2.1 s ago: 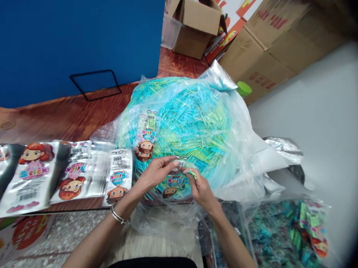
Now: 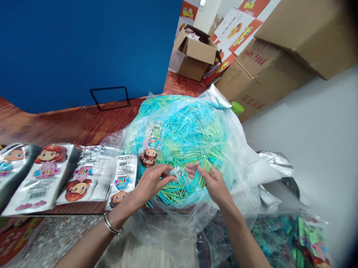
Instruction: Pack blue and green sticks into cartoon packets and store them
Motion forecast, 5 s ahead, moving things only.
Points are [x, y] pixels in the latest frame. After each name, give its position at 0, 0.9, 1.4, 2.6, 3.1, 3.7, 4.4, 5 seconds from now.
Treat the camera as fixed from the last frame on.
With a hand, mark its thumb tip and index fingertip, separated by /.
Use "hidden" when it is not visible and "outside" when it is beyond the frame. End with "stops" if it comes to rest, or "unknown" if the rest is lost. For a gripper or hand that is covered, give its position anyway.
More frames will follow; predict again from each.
clear cartoon packet: [172, 177] [178, 182] [178, 188] [181, 183] [180, 185] [181, 178] [177, 175] [150, 162]
bunch of green sticks: [202, 173] [188, 157] [194, 163] [203, 172] [199, 171] [196, 172] [179, 172] [151, 154]
left hand: [176, 179]/[174, 171] [183, 184]/[179, 178] [185, 190]/[184, 183] [185, 186]/[182, 179] [184, 185]/[181, 179] [185, 171]/[191, 170] [178, 169]/[185, 168] [130, 153]/[135, 146]
right hand: [198, 166]/[194, 164] [184, 147]/[183, 149] [191, 151]/[190, 153] [206, 165]/[203, 166] [197, 167]/[191, 167] [203, 175]/[206, 156] [187, 177]/[181, 172] [156, 159]/[154, 160]

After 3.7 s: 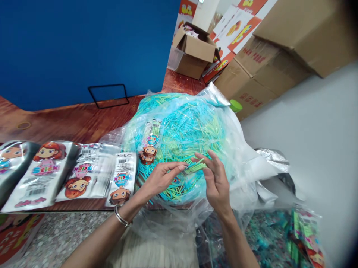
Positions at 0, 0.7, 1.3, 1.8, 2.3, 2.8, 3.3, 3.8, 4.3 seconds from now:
clear cartoon packet: [180, 174] [177, 171] [151, 159] [153, 139] [154, 136] stops
bunch of green sticks: [196, 167] [178, 168] [150, 150] [154, 131] [156, 129] stops
clear cartoon packet: [122, 179] [122, 179] [122, 179] [122, 179] [120, 179] [117, 178] [114, 177] [115, 178] [139, 183]
left hand: [184, 167]/[190, 166] [178, 165]/[184, 164] [130, 150]/[135, 143] [127, 168]/[116, 160] [114, 162]/[115, 162] [112, 160]/[112, 156] [103, 162]/[102, 158] [102, 164]/[100, 159] [127, 171]/[128, 170]
right hand: [202, 171]/[205, 152] [187, 173]/[181, 168] [156, 155]/[153, 157] [159, 131]/[163, 124] [192, 177]/[191, 170] [181, 179]/[182, 172] [177, 180]/[174, 177] [173, 184]/[173, 181] [180, 179]/[178, 181]

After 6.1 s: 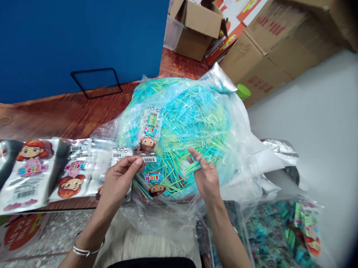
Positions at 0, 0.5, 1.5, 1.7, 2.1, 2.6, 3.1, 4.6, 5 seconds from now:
clear cartoon packet: [152, 174] [152, 176] [151, 178] [151, 178] [151, 179] [158, 181] [158, 180] [165, 181] [164, 183]
bunch of blue and green sticks: [196, 165] [198, 161] [195, 162] [192, 162] [192, 164] [185, 172] [182, 169] [186, 183] [184, 183]
left hand: [143, 161]/[142, 160] [144, 162]/[144, 161] [142, 165]/[142, 163] [141, 164]/[142, 164] [143, 165]/[143, 164] [151, 167]/[150, 167] [151, 166]/[150, 166] [174, 170]/[173, 168] [169, 168]/[170, 172]
right hand: [201, 158]/[194, 162] [199, 157]/[195, 156] [190, 164]/[193, 158] [188, 164]/[189, 157] [190, 161]/[188, 160] [182, 168]/[179, 164] [179, 169]/[178, 169] [182, 185]/[175, 181] [180, 186]/[172, 181]

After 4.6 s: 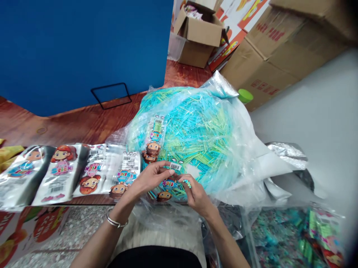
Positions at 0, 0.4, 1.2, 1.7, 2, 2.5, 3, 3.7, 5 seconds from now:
clear cartoon packet: [169, 182] [168, 183] [164, 181] [165, 182] [167, 182] [166, 184] [183, 177] [181, 172] [172, 167]
bunch of blue and green sticks: [188, 184] [186, 184] [182, 184] [183, 185] [186, 186] [202, 177] [194, 163] [195, 163] [175, 166]
left hand: [177, 172]/[176, 170] [172, 169]/[173, 173] [168, 166]/[171, 166] [169, 167]/[171, 168] [170, 167]/[172, 169] [176, 174]/[173, 177] [185, 181]/[184, 177] [182, 170]/[186, 171] [169, 165]/[177, 161]
right hand: [185, 186]/[178, 182] [183, 186]/[175, 182] [179, 186]/[171, 182] [181, 186]/[173, 182] [182, 187]/[176, 183] [196, 178]/[191, 175] [189, 159]/[184, 160] [188, 163]/[179, 158] [177, 172]/[171, 168]

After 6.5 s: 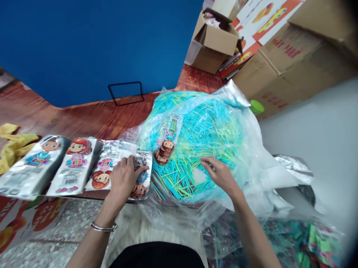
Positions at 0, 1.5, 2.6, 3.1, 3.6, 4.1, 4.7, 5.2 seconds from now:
clear cartoon packet: [142, 175] [138, 170] [133, 169] [136, 167] [143, 174] [148, 174] [168, 178] [173, 179]
left hand: [145, 166]/[133, 158] [128, 156]/[129, 153] [120, 159]/[117, 158] [116, 157]/[113, 155] [127, 160]/[124, 158] [135, 162]/[132, 161] [159, 165]/[156, 166] [166, 166]/[163, 169]
right hand: [204, 163]/[199, 161] [198, 177]/[193, 176] [195, 171]/[194, 172] [198, 174]/[197, 172] [198, 175]/[195, 172] [200, 175]/[198, 172] [199, 173]/[195, 170] [193, 172]/[189, 173]

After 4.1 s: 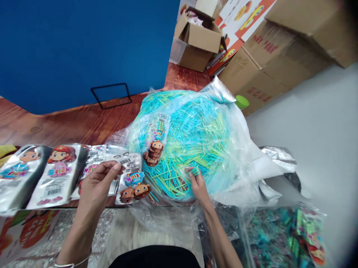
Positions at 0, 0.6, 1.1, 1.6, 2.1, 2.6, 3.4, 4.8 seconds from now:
clear cartoon packet: [133, 176] [154, 180] [160, 180] [167, 184] [170, 186] [172, 187] [172, 176] [185, 177]
bunch of blue and green sticks: [193, 172] [192, 172] [187, 173] [190, 175] [185, 177] [184, 181] [191, 180] [195, 161]
left hand: [120, 166]/[118, 165] [146, 166]/[143, 168] [153, 167]/[152, 170] [162, 170]/[162, 171] [171, 171]/[172, 166] [174, 170]/[173, 174] [173, 171]/[170, 171] [188, 183]/[186, 179]
right hand: [191, 172]/[189, 170] [190, 170]/[187, 168] [183, 170]/[180, 172] [189, 171]/[183, 170] [183, 181]/[178, 177] [182, 184]/[176, 179] [190, 181]/[184, 175] [192, 156]/[186, 157]

